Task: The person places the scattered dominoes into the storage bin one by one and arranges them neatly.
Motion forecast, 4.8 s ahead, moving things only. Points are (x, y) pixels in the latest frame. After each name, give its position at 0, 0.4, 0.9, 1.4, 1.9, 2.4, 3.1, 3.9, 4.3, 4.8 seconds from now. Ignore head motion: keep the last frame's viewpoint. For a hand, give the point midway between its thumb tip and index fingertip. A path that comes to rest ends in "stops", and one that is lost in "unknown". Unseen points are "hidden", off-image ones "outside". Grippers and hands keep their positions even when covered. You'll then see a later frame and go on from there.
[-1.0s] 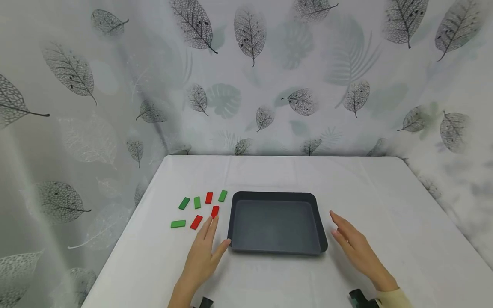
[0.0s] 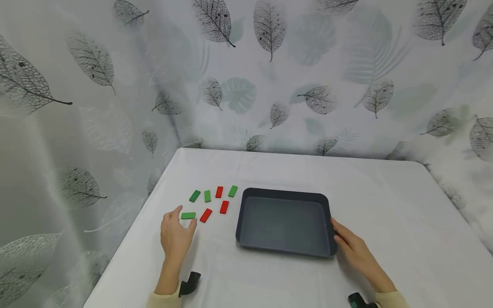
green domino: (188, 216) (188, 216) (188, 216) (188, 215) (201, 200) (265, 192) (315, 212) (322, 221) stops
left hand: (192, 213) (187, 211) (189, 216) (188, 216) (204, 201) (266, 194) (316, 212) (323, 220) (324, 223) (312, 215)

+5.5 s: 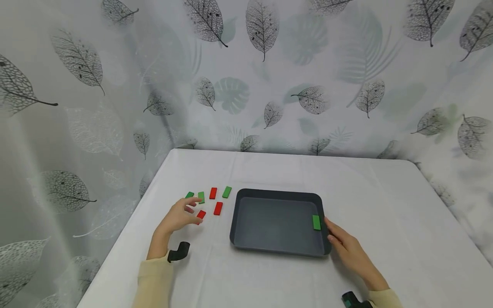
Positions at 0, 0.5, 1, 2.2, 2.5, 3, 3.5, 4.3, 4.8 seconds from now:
red domino: (200, 216) (200, 216) (201, 217) (259, 196) (288, 204) (308, 214) (309, 218) stops
left hand: (205, 211) (202, 217) (202, 218) (261, 198) (290, 205) (309, 215) (311, 218) (312, 222) (310, 215)

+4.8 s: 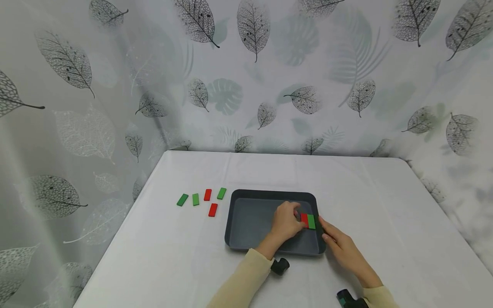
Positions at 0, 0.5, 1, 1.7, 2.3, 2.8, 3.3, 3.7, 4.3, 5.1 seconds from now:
red domino: (213, 210) (213, 210) (213, 210) (213, 209) (211, 204) (221, 194) (260, 199) (284, 207) (297, 213) (298, 219)
left hand: (304, 214) (242, 188) (215, 207) (214, 211) (212, 205) (224, 195) (261, 201) (286, 208) (299, 215) (300, 220)

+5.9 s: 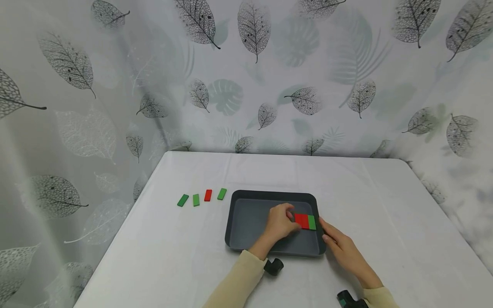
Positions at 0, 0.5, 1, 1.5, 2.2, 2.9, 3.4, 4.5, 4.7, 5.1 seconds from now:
dark green domino: (183, 200) (183, 200) (183, 200) (183, 200) (185, 199) (196, 183) (236, 183) (289, 214) (291, 217) (291, 218)
left hand: (299, 215) (230, 177) (184, 193) (185, 199) (186, 200) (198, 184) (237, 184) (291, 216) stops

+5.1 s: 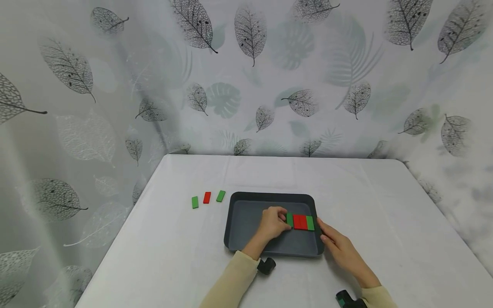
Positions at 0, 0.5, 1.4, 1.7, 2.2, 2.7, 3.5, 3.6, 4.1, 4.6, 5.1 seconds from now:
light green domino: (195, 202) (195, 202) (195, 202) (195, 202) (195, 202) (195, 202) (196, 191) (198, 187) (226, 188) (265, 202) (281, 211)
left hand: (291, 220) (292, 221) (224, 180) (196, 186) (196, 200) (196, 202) (198, 192) (200, 189) (228, 189) (266, 203) (284, 212)

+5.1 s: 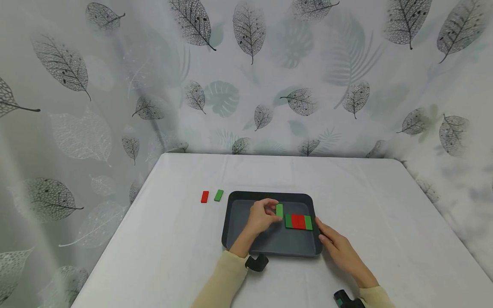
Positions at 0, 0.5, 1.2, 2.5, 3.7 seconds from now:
light green domino: (280, 210) (281, 218) stops
left hand: (282, 212) (284, 218) (284, 221) (206, 184) (206, 197)

